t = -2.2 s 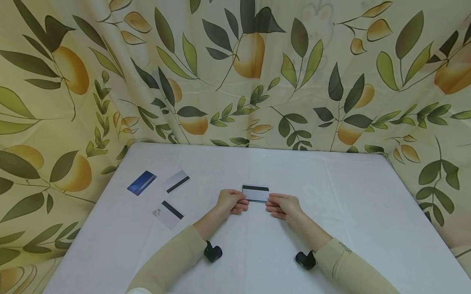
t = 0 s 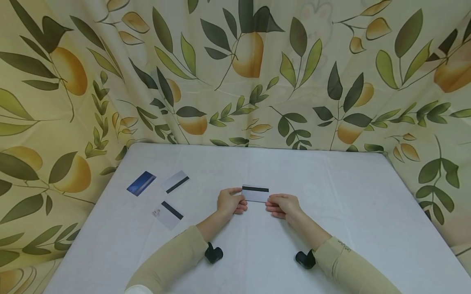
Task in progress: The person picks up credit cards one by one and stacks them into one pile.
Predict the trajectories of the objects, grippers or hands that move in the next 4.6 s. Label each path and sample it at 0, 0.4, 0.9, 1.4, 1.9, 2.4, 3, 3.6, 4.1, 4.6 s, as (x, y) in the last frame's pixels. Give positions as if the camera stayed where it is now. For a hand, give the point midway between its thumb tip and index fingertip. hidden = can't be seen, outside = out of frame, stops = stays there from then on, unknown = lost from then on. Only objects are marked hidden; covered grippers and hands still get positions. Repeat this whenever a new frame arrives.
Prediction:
left hand: (251, 193) (247, 190) (215, 183) (175, 188) (157, 192) (154, 196) (155, 196) (158, 199) (157, 199) (162, 201)
right hand: (278, 197) (277, 194) (262, 195) (240, 204) (220, 213) (206, 218) (200, 217) (199, 215) (201, 212) (203, 209)

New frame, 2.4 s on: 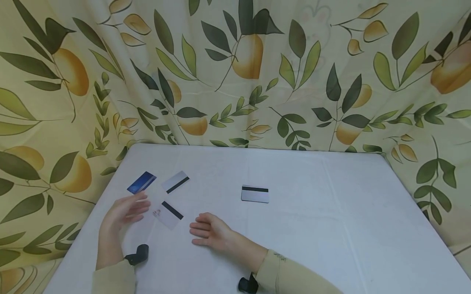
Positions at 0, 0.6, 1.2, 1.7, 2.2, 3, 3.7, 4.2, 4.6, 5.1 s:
pale pink card with black stripe and pink print: (168, 215) (168, 215) (171, 213) (172, 212) (174, 212) (176, 210) (191, 199) (207, 194) (221, 190) (237, 188)
left hand: (155, 196) (155, 196) (158, 199) (157, 199) (162, 201) (172, 206) (185, 198) (202, 194) (216, 191) (234, 188)
right hand: (206, 218) (200, 217) (199, 215) (201, 212) (203, 209) (202, 209) (213, 202) (229, 196) (242, 193) (259, 191)

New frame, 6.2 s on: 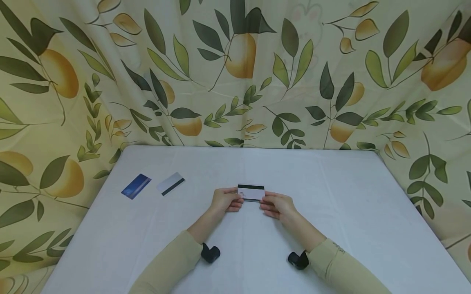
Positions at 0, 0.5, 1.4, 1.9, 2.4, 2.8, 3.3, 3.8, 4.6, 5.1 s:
left hand: (248, 192) (248, 192) (249, 192) (248, 193) (248, 193) (248, 193) (245, 190) (223, 178) (166, 178) (150, 184)
right hand: (272, 195) (272, 195) (272, 195) (272, 196) (271, 196) (272, 196) (271, 193) (255, 178) (221, 168) (210, 166)

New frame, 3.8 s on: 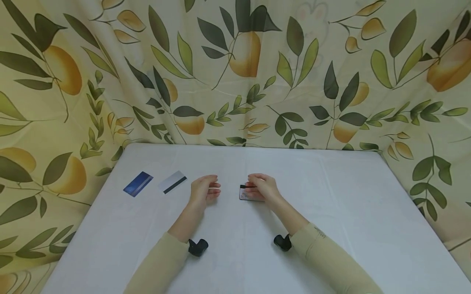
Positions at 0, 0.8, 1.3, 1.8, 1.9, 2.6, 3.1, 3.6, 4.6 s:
left hand: (226, 177) (168, 176) (153, 182) (155, 184) (156, 185) (163, 187) (163, 187) (162, 187) (166, 189)
right hand: (257, 177) (223, 167) (213, 164) (204, 164) (204, 164) (201, 166) (203, 167) (204, 167) (205, 174)

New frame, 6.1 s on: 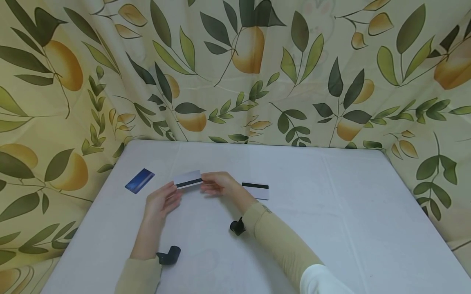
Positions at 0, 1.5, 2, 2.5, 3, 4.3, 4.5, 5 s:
silver card with black stripe: (188, 180) (217, 181) (231, 180) (243, 182) (254, 186) (255, 189) stops
left hand: (183, 185) (213, 186) (226, 183) (239, 184) (249, 186) (252, 189) stops
right hand: (210, 177) (240, 181) (253, 182) (266, 185) (275, 188) (277, 191) stops

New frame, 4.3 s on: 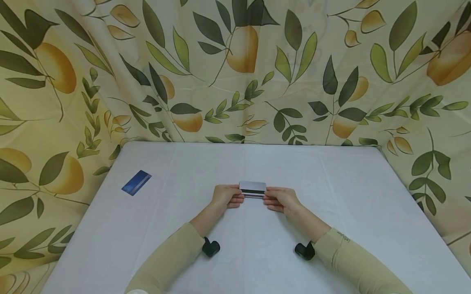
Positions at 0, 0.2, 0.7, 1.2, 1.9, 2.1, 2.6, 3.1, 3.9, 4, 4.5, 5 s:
left hand: (249, 189) (249, 189) (249, 190) (249, 191) (249, 191) (249, 191) (246, 189) (223, 177) (167, 166) (161, 165) (137, 166) (126, 165)
right hand: (274, 190) (274, 190) (274, 192) (273, 192) (274, 192) (273, 192) (275, 191) (266, 184) (234, 182) (230, 182) (212, 180) (193, 181)

